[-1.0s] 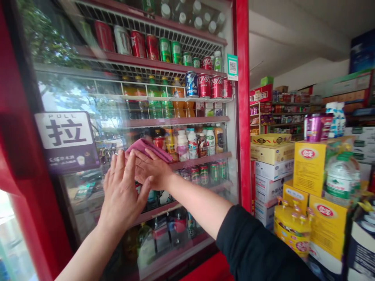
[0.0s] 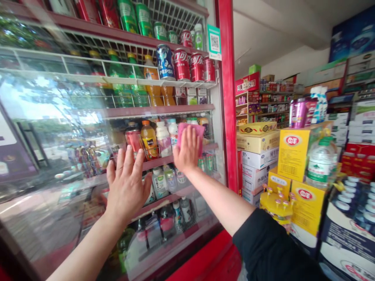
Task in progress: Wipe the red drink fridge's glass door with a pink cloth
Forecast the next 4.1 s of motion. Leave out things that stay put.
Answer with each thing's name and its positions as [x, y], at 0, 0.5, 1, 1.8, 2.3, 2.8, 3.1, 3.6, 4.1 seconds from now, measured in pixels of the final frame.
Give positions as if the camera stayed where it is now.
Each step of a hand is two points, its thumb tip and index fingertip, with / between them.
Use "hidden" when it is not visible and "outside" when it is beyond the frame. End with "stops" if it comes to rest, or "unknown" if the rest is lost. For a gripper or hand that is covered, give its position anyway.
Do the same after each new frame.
pink cloth: [190, 137] [182, 150] [214, 149] [207, 158] [161, 174] [182, 143] [142, 154] [100, 208] [91, 191]
left hand: [152, 174]/[142, 149] [159, 182]/[149, 158] [157, 189]/[144, 167] [151, 206]/[138, 184] [134, 216]/[115, 195] [101, 239]/[71, 220] [78, 256]/[34, 241] [56, 278]/[6, 263] outside
right hand: [175, 149]/[181, 132] [174, 167]/[169, 151] [201, 153]/[214, 142] [196, 169]/[200, 154] [141, 191]/[149, 170] [166, 158]/[176, 138] [122, 171]/[133, 146] [101, 236]/[70, 236] [83, 222]/[51, 209]

